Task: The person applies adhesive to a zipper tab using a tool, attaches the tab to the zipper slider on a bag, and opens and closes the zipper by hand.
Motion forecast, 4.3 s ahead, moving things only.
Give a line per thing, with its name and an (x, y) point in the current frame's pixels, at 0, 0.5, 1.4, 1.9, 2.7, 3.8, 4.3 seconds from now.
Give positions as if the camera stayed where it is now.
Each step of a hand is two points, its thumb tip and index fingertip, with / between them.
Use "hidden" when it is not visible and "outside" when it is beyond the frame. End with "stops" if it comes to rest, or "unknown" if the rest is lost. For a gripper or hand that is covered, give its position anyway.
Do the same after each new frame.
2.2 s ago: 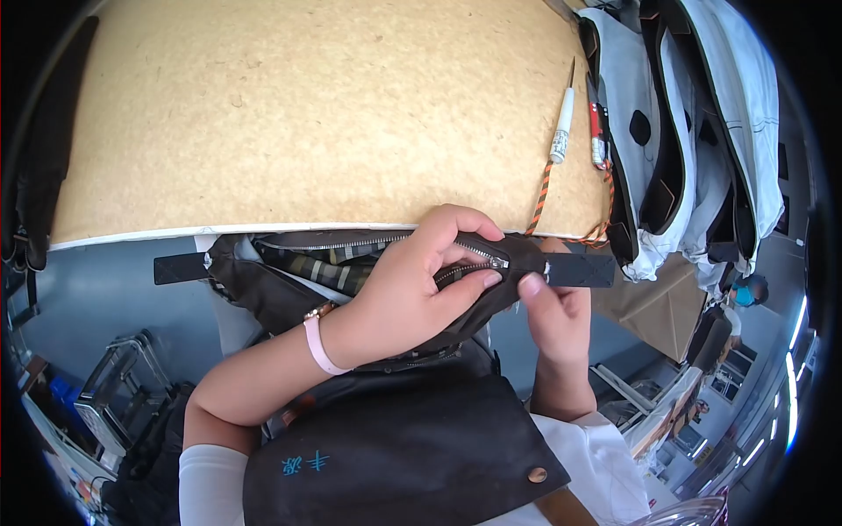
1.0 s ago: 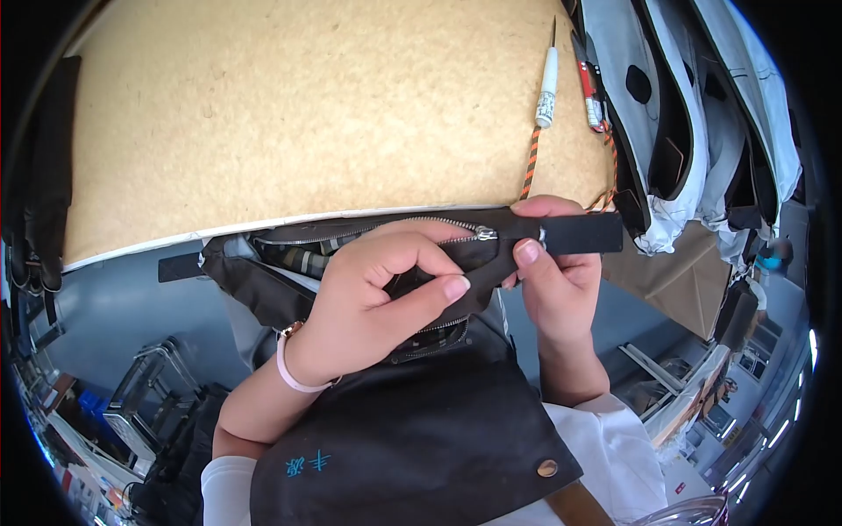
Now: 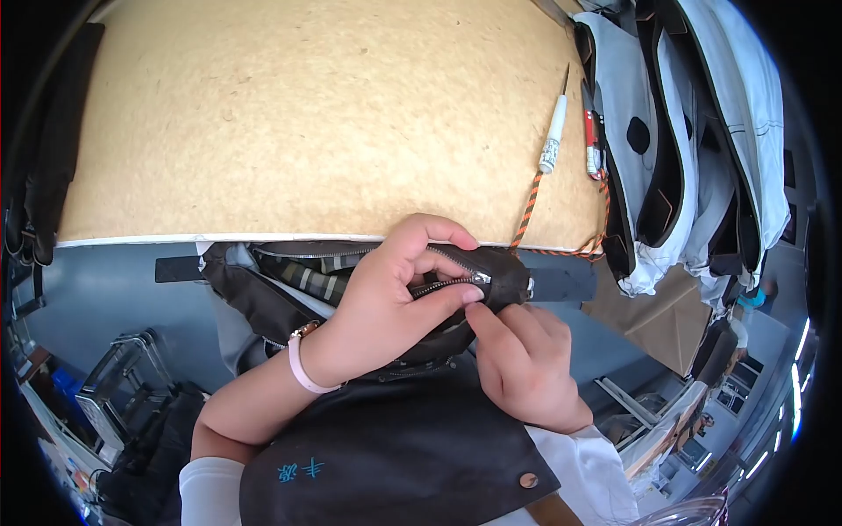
left hand: (468, 297)/(466, 239) (466, 298)/(465, 252) (466, 318)/(468, 293) (459, 309)/(456, 297) (464, 292)/(451, 287) (467, 293)/(459, 295) (464, 297)/(456, 295)
right hand: (483, 334)/(471, 307) (480, 336)/(466, 316) (515, 321)/(515, 314) (507, 302)/(492, 296) (508, 296)/(498, 283) (506, 300)/(507, 285) (501, 293)/(505, 285)

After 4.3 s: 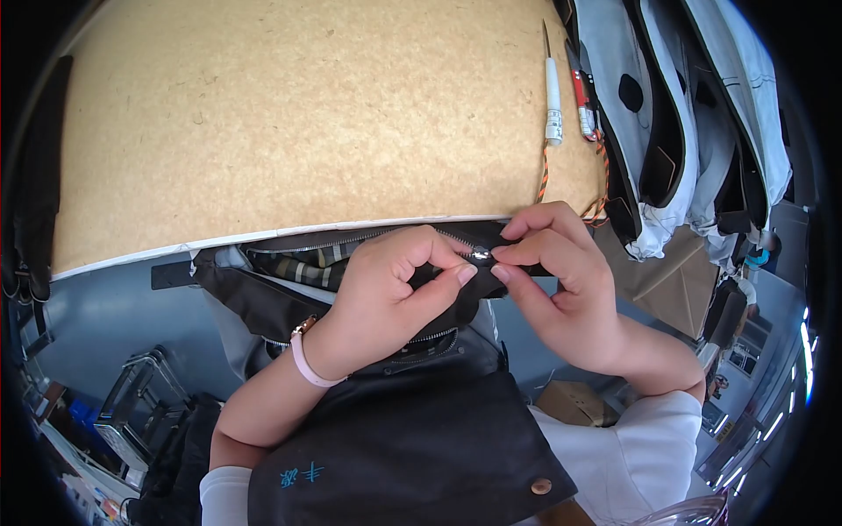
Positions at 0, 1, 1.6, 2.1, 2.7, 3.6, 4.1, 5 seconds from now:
dark brown zippered bag with plaid lining: (331, 272) (334, 271) (324, 271) (324, 270) (362, 270) (352, 272) (346, 284) (346, 290)
left hand: (465, 276)/(456, 275) (463, 271)/(454, 267) (457, 280)/(453, 276) (452, 307)/(445, 303) (440, 322)/(437, 318) (435, 328)/(423, 308) (436, 351)/(421, 327) (430, 343)/(418, 327)
right hand: (503, 268)/(507, 259) (498, 279)/(499, 260) (489, 326)/(496, 302) (483, 291)/(485, 277) (469, 309)/(476, 305) (465, 320)/(465, 312) (465, 330)/(471, 321) (459, 320)/(468, 335)

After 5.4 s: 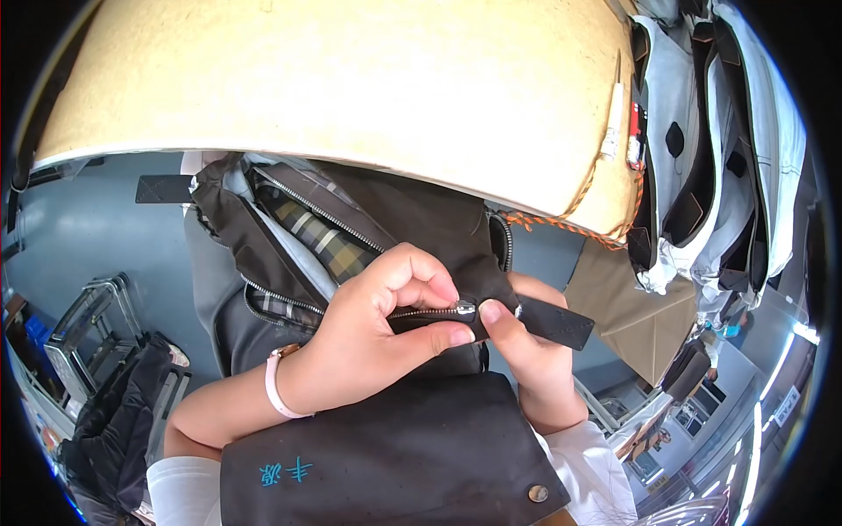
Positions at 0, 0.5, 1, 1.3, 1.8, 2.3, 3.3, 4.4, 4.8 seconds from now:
dark brown zippered bag with plaid lining: (368, 245) (367, 247) (363, 243) (364, 248) (362, 232) (358, 241) (362, 229) stops
left hand: (459, 334)/(446, 296) (467, 331)/(461, 296) (468, 322)/(459, 285) (465, 333)/(462, 304) (415, 335)/(424, 284) (402, 321)/(413, 305) (393, 318)/(460, 301) (435, 320)/(454, 315) (434, 316)/(453, 313)
right hand: (480, 306)/(499, 324) (478, 322)/(463, 311) (501, 297)/(481, 319) (481, 303)/(482, 328) (484, 309)/(474, 313) (445, 402)/(448, 356) (462, 312)/(477, 304) (468, 325)/(463, 325) (471, 333)/(468, 325)

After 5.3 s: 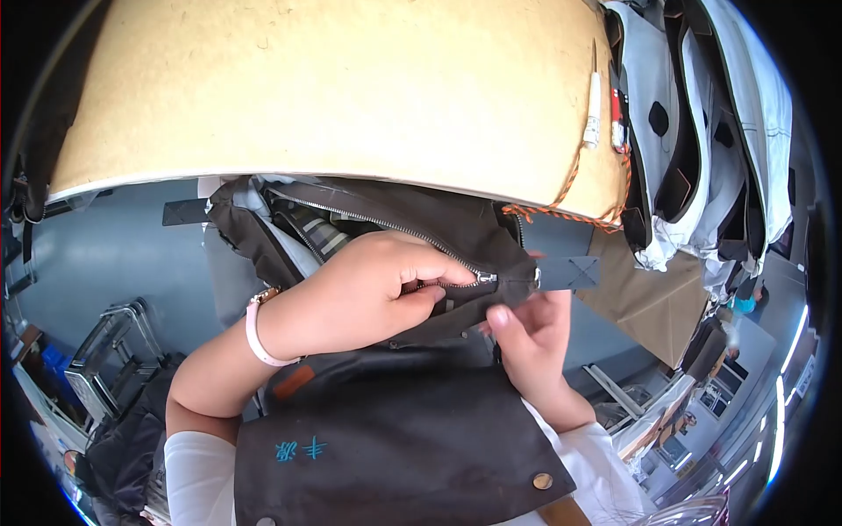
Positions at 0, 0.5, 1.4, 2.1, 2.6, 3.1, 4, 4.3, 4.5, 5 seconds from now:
dark brown zippered bag with plaid lining: (375, 224) (378, 227) (371, 240) (368, 239) (369, 237) (365, 244) (361, 258) (354, 250) stops
left hand: (438, 296)/(467, 283) (436, 297)/(459, 277) (456, 307)/(444, 305) (459, 297)/(449, 298) (439, 304)/(434, 297) (435, 310)/(421, 310) (427, 322)/(413, 319) (421, 326)/(409, 325) stops
right hand: (491, 311)/(514, 257) (495, 300)/(505, 254) (494, 282)/(496, 239) (471, 292)/(482, 251) (480, 276)/(485, 247) (477, 281)/(480, 253) (482, 304)/(476, 299) (495, 305)/(486, 299) (490, 303)/(485, 292) (484, 310)/(477, 298)

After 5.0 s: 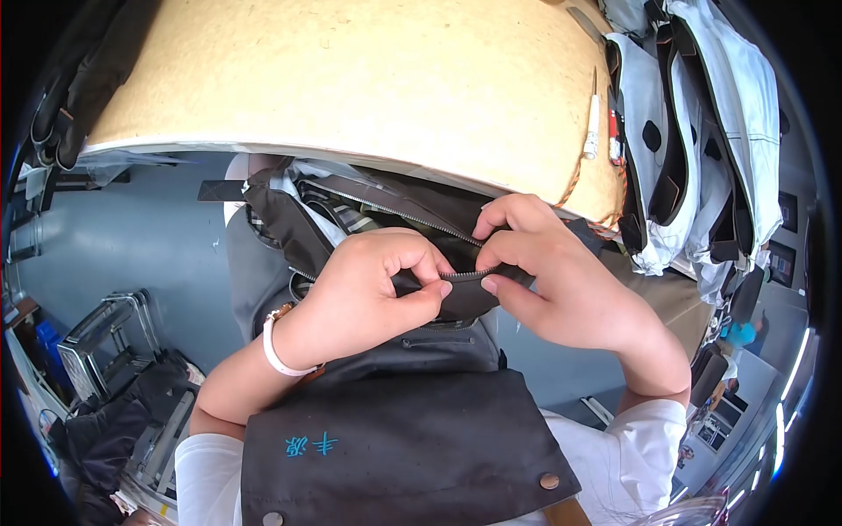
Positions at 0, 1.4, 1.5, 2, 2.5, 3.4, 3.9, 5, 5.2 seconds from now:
dark brown zippered bag with plaid lining: (389, 220) (390, 238) (391, 240) (380, 239) (385, 243) (393, 236) (392, 239) (381, 241) (380, 240)
left hand: (441, 293)/(428, 291) (458, 300)/(464, 291) (458, 299)/(462, 288) (433, 317)/(447, 281) (453, 324)/(443, 296) (441, 319)/(446, 312) (449, 325)/(443, 312) (440, 325)/(431, 313) (436, 322)/(428, 313)
right hand: (498, 284)/(493, 272) (505, 269)/(499, 245) (502, 274)/(499, 247) (486, 304)/(491, 277) (472, 304)/(495, 284) (470, 266)/(451, 275) (466, 272)/(454, 283) (449, 299)/(436, 302) (450, 293)/(437, 303)

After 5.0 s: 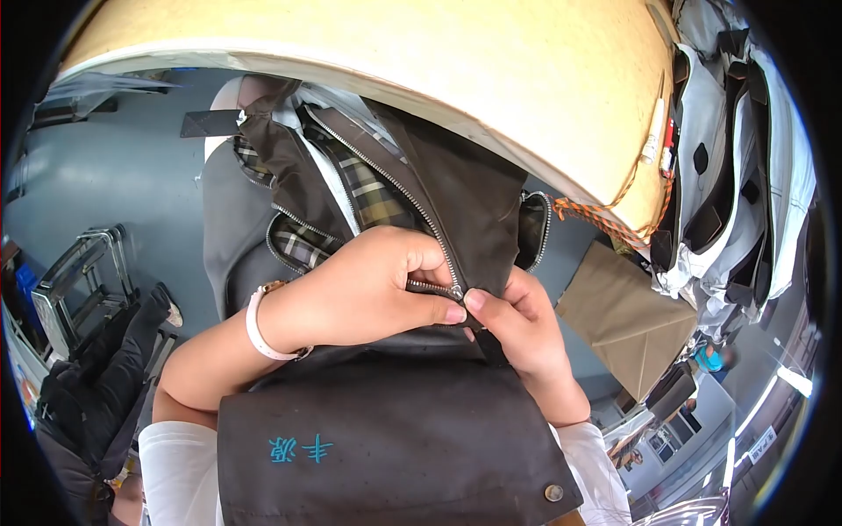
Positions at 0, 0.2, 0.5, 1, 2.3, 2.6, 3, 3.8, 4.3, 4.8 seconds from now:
dark brown zippered bag with plaid lining: (397, 204) (395, 202) (395, 197) (399, 194) (365, 187) (377, 187) (376, 201) (377, 206) (382, 204) (378, 199)
small dark leather zipper tab: hidden hidden hidden hidden hidden (429, 312) (424, 308) (410, 308) (409, 304) (411, 299)
left hand: (458, 320)/(447, 302) (452, 315)/(441, 300) (444, 286)/(434, 291) (445, 289)/(432, 287) (382, 315)/(383, 284) (384, 316)/(391, 290) (378, 312)/(383, 287) (386, 322)/(382, 298) (387, 318)/(384, 296) (384, 306)/(383, 279)
right hand: (470, 289)/(453, 289) (472, 281)/(453, 289) (479, 277)/(458, 286) (474, 266)/(454, 293) (429, 348)/(426, 333) (434, 322)/(437, 321) (428, 310)/(439, 325) (415, 303)/(438, 276) (415, 300)/(437, 274) (415, 295)/(436, 274)

